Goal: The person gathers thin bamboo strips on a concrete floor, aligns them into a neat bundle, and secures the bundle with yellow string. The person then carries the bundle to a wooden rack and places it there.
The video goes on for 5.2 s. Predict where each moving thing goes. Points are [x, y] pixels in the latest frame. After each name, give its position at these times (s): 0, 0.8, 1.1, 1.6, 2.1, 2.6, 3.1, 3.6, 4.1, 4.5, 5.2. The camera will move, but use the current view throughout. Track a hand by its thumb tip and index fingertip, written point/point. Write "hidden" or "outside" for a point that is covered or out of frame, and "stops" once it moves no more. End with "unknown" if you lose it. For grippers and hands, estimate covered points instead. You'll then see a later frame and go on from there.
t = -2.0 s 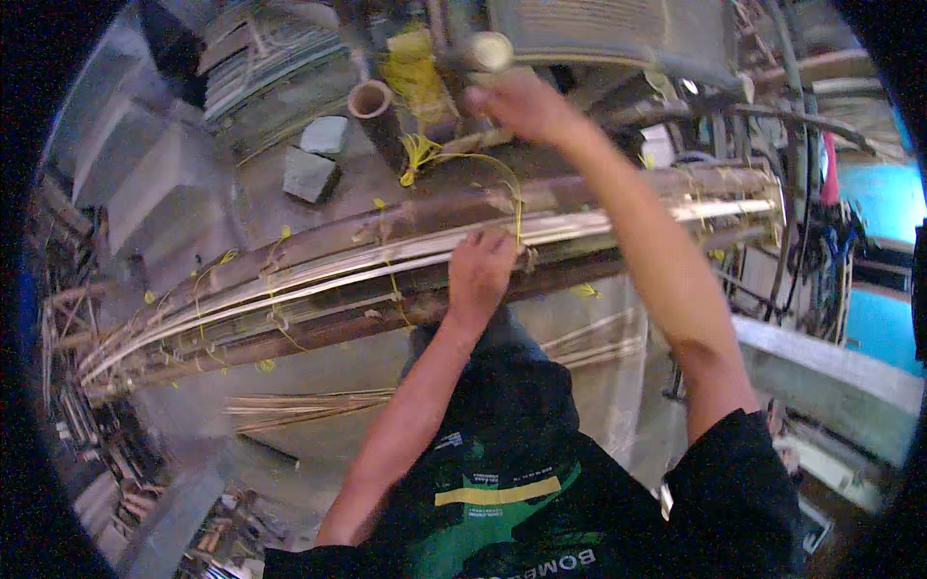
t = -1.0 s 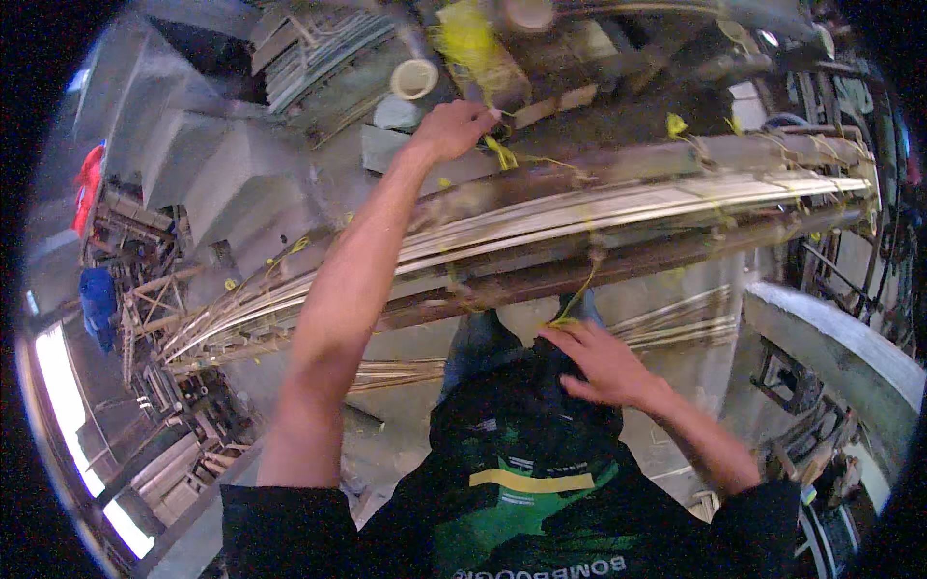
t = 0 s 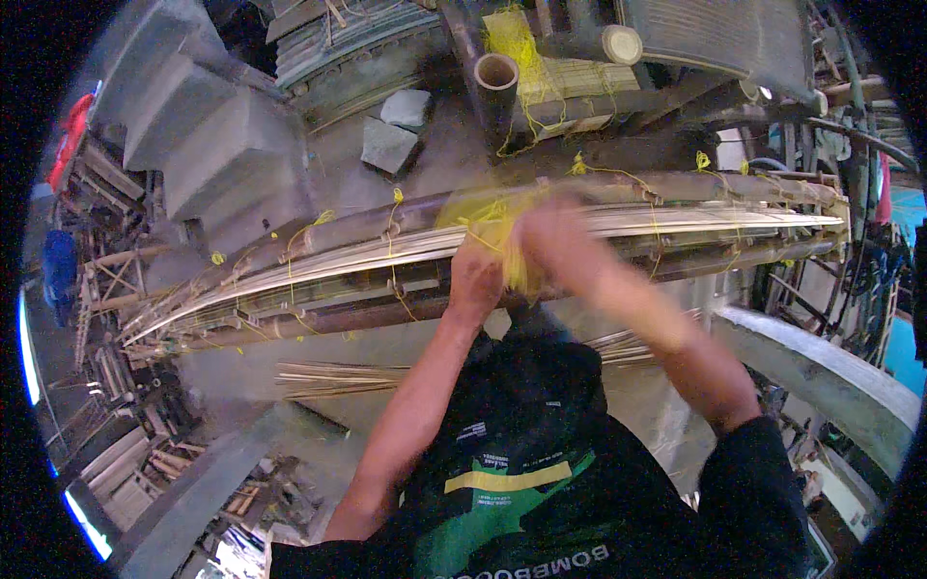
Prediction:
yellow string with coiled ends: [500, 232] [644, 228] stops
yellow string with coiled ends: [391, 253] [391, 253] [397, 289] [410, 210] [415, 265] [337, 273] [342, 248] [406, 260] [485, 261] [478, 240] [478, 240]
yellow string with coiled ends: [290, 278] [290, 278] [290, 278] [290, 278] [290, 278] [290, 278] [290, 278] [293, 279] [314, 265] [297, 270] [291, 279]
left hand: [527, 250]/[524, 243] [403, 153]/[401, 149] [394, 273]/[391, 254] [402, 261]/[403, 254] [429, 163]/[428, 183] [289, 245]/[294, 235] [315, 279]/[319, 272] [300, 213]/[311, 222] [322, 183]/[317, 194] [302, 177]/[302, 188] [330, 179]/[329, 189]
right hand: [506, 251]/[516, 259] [436, 384]/[435, 353] [378, 369]/[383, 361] [383, 183]/[398, 183] [388, 347]/[393, 341] [324, 348]/[329, 336] [302, 194]/[320, 193] [294, 350]/[307, 348] [449, 325]/[438, 315] [419, 386]/[434, 382] [314, 331]/[325, 350]

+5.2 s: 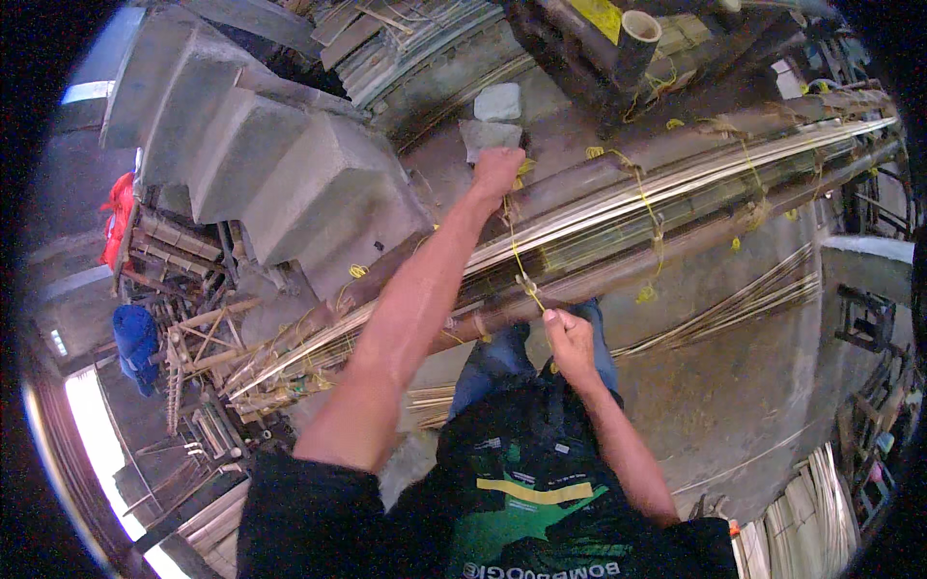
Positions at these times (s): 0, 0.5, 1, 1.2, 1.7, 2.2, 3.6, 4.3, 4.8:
yellow string with coiled ends: [517, 253] [473, 295] [411, 268] [414, 251] [440, 286] [375, 318] [337, 325] stops
yellow string with coiled ends: [373, 310] [373, 310] [373, 310] [373, 310] [373, 310] [373, 310] [373, 310] [350, 386] [314, 311]
left hand: [529, 145]/[522, 159] [423, 302]/[425, 284] [445, 281]/[444, 271] [435, 284]/[433, 273] [430, 196]/[437, 217] [332, 275]/[337, 268] [317, 244]/[324, 239] [327, 344]/[323, 335] [326, 336]/[324, 331]
right hand: [551, 310]/[560, 332] [480, 357]/[481, 347] [379, 214]/[393, 204] [397, 222]/[408, 216] [458, 372]/[467, 367] [401, 376]/[405, 363] [343, 375]/[350, 361] [305, 375]/[308, 372] [286, 292]/[296, 290]

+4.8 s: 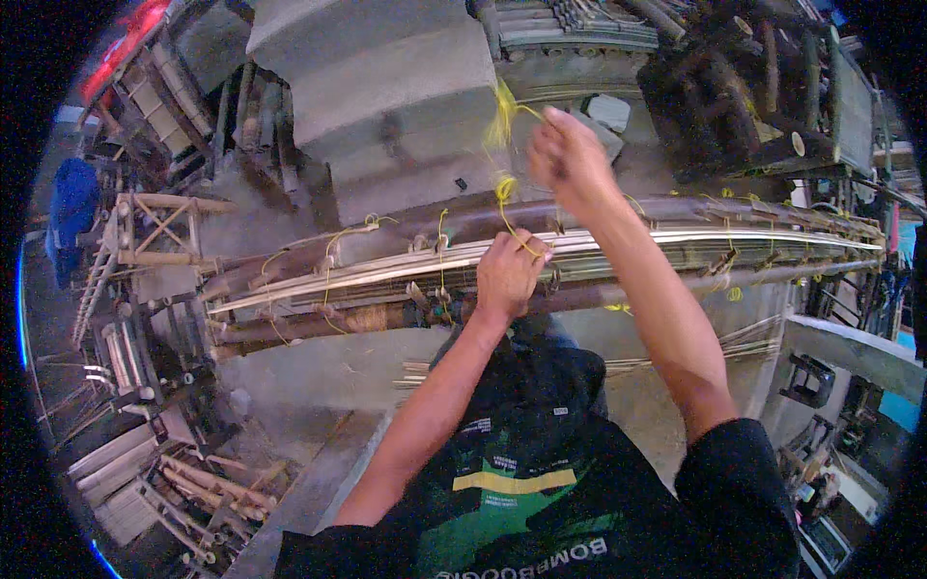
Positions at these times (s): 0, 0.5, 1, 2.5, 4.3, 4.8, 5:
yellow string with coiled ends: [514, 217] [551, 262] [546, 256] [546, 256] [546, 256] hidden hidden
yellow string with coiled ends: [442, 261] [442, 261] [442, 261] [444, 270] [471, 268] [471, 268] hidden
yellow string with coiled ends: [327, 275] [327, 275] [327, 275] [327, 275] [308, 285] [223, 327] [207, 353]
yellow string with coiled ends: [267, 289] [267, 289] [267, 289] [267, 289] [267, 289] [238, 272] [229, 266]
left hand: [541, 256]/[537, 250] [569, 169]/[559, 189] [400, 236]/[413, 233] [456, 177]/[453, 191] [348, 218]/[352, 223] [262, 269]/[266, 261] [280, 304]/[277, 295]
right hand: [531, 169]/[529, 176] [517, 355]/[520, 348] [504, 299]/[511, 299] [422, 369]/[422, 359] [315, 371]/[326, 368] [268, 388]/[267, 384] [191, 305]/[190, 299]

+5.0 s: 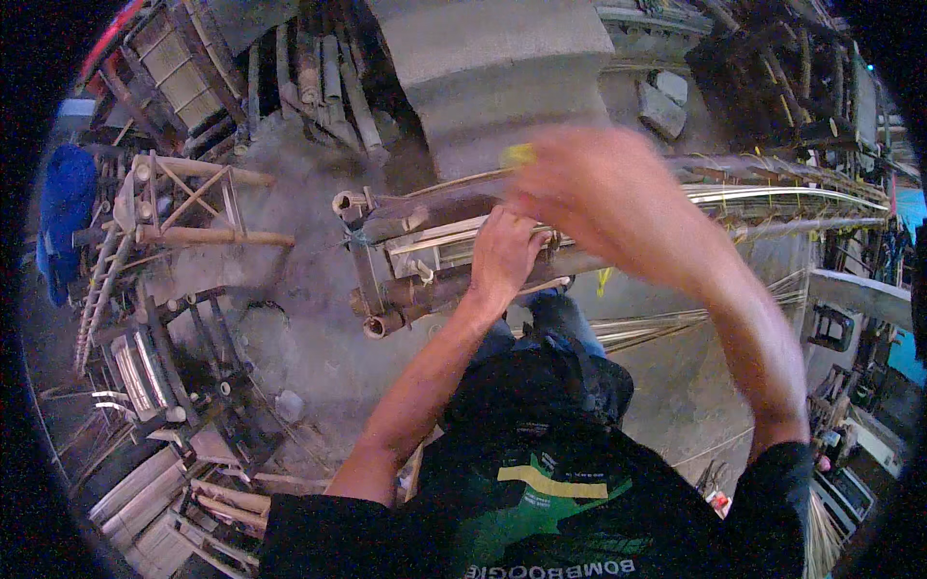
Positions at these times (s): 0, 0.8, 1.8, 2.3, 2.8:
bundle of thin bamboo strips: [645, 329] [645, 329] [645, 329] [645, 329] [666, 324]
yellow string with coiled ends: [519, 166] [561, 252] [547, 255] hidden hidden
left hand: [541, 233]/[536, 222] [589, 204]/[586, 218] [518, 233]/[520, 216] [697, 154]/[691, 136] [777, 247]/[802, 228]
right hand: [541, 200]/[533, 190] [494, 332]/[504, 334] [562, 291]/[555, 303] [661, 387]/[674, 385] [670, 322]/[667, 324]

